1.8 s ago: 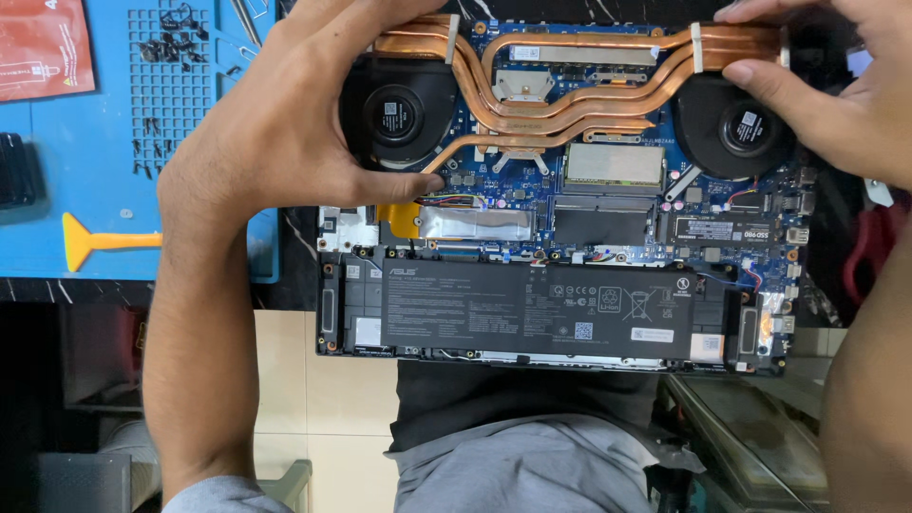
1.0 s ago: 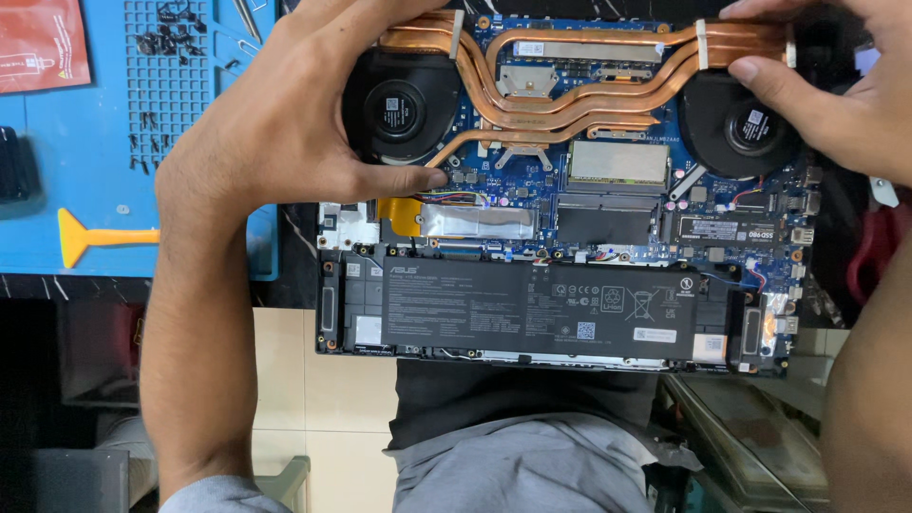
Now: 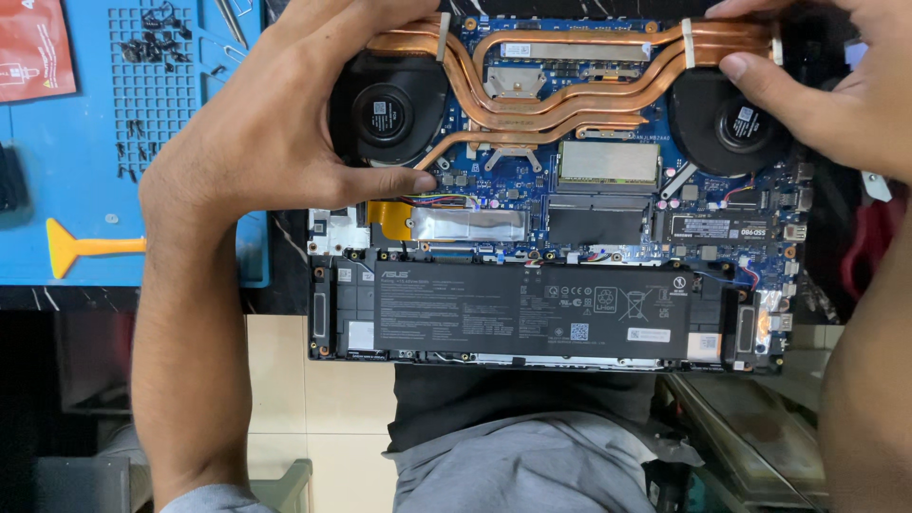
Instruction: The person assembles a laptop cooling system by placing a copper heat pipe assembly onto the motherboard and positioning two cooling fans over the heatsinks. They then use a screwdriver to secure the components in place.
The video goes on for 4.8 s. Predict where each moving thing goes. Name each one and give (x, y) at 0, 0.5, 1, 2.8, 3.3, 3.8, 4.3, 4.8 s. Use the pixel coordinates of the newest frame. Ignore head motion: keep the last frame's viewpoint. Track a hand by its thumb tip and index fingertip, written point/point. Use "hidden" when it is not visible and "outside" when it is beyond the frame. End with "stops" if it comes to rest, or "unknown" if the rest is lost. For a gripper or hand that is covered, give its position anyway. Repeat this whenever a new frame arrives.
copper heat pipe assembly: (542, 114) (542, 115) (543, 112) (549, 107) (478, 86) (553, 111) (546, 114) (542, 115)
left hand: (430, 183)/(430, 11) (496, 162)/outside (546, 118)/outside (547, 125)/(526, 12) (717, 113)/(749, 42) (534, 85)/(574, 13) (460, 121)/(467, 113) (460, 118)/(473, 106)
right hand: (731, 54)/(734, 11) (732, 60)/(728, 13) (742, 34)/(725, 14) unknown

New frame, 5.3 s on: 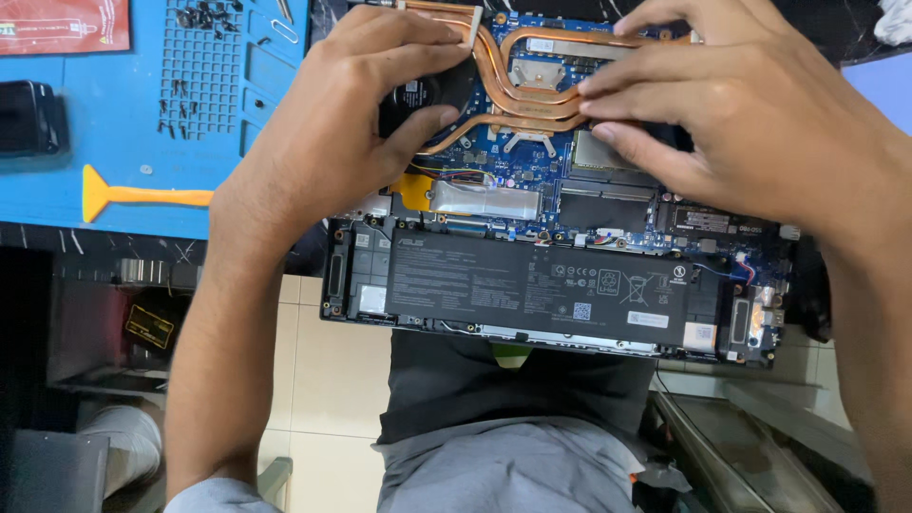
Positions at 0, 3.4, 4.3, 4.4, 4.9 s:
black and white screwdriver: hidden outside (722, 229) (719, 246) (699, 274)
left hand: (456, 109)/(462, 47) outside (543, 279)/(555, 260) (549, 289)/(557, 274) (527, 296)/(543, 293)
right hand: (600, 133)/(593, 93) outside (711, 227)/(765, 215) (720, 243)/(769, 232) (728, 272)/(786, 264)

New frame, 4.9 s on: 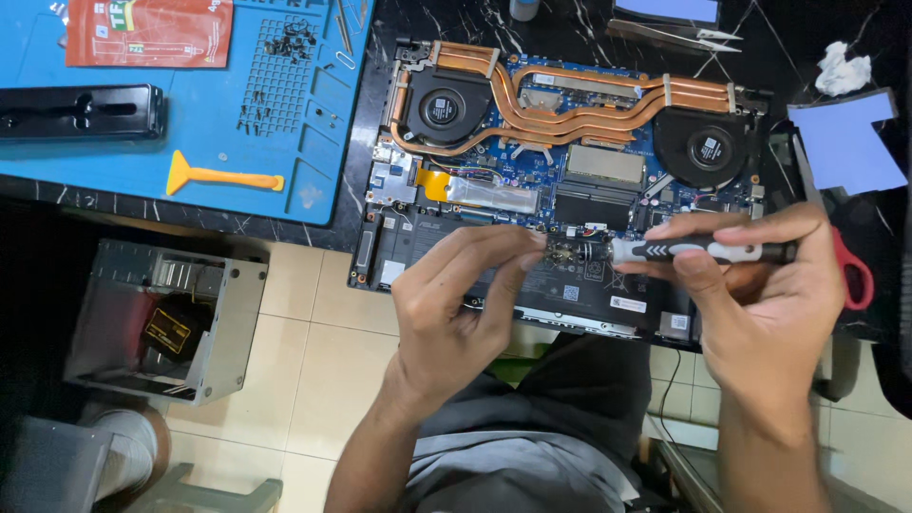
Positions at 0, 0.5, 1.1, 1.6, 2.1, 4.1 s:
black and white screwdriver: (665, 251) (656, 250) (645, 257) (649, 260) (638, 261) hidden
left hand: (524, 252)/(537, 251) (497, 240)/(504, 231) (487, 235)/(494, 228) (489, 241)/(497, 235) (485, 234)/(507, 234) (591, 185)/(600, 130)
right hand: (687, 248)/(731, 242) (688, 247)/(730, 241) (685, 267)/(732, 265) (682, 273)/(737, 274) (670, 271)/(720, 274) unknown

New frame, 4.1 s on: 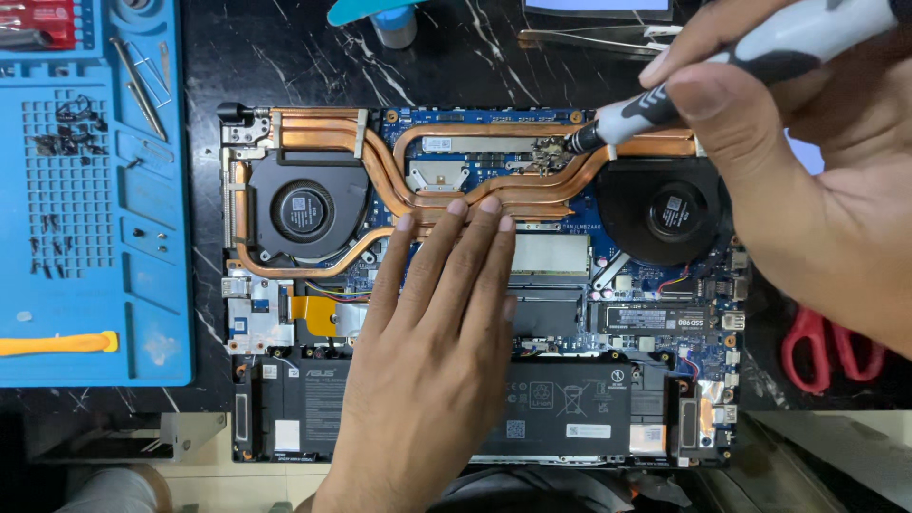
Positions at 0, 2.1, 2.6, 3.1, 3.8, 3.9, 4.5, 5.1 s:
black and white screwdriver: hidden hidden (572, 182) (533, 209) (569, 164) (556, 188) (539, 205) (544, 196)
left hand: (509, 304)/(510, 224) (504, 292)/(495, 211) (492, 308)/(482, 224) stops

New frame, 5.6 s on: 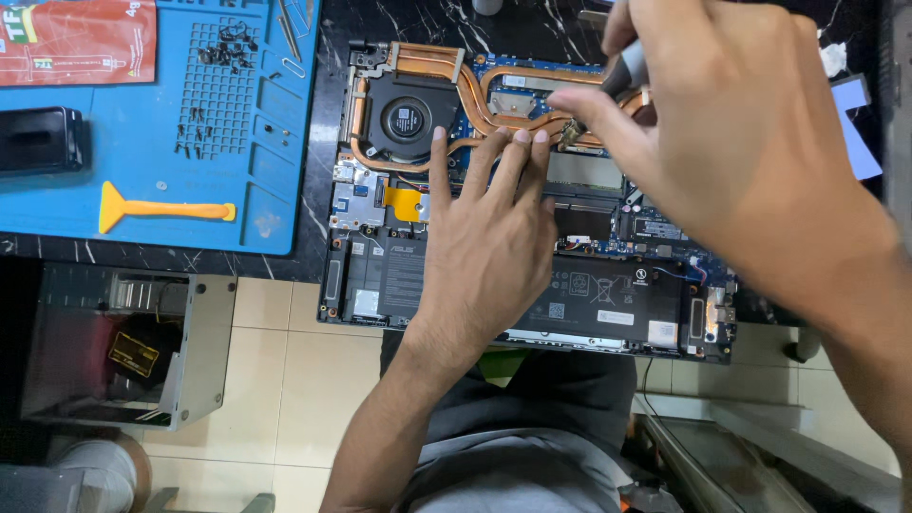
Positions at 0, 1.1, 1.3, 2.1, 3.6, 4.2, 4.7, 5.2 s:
black and white screwdriver: (610, 86) (768, 217) (772, 224) (729, 233) (698, 256) (704, 268) (697, 270) (690, 275)
left hand: (552, 207)/(544, 138) (613, 235)/(606, 220) (625, 239)/(614, 226) (590, 238)/(601, 214) (550, 227)/(548, 218) (548, 235)/(547, 226) (551, 245)/(555, 233) (549, 248)/(554, 237)
right hand: (570, 105)/(607, 47) (778, 215)/(883, 210) (776, 229)/(891, 219) (732, 232)/(839, 229) (732, 261)/(795, 277) (745, 276)/(803, 293) (737, 283)/(790, 296) (730, 286)/(782, 307)

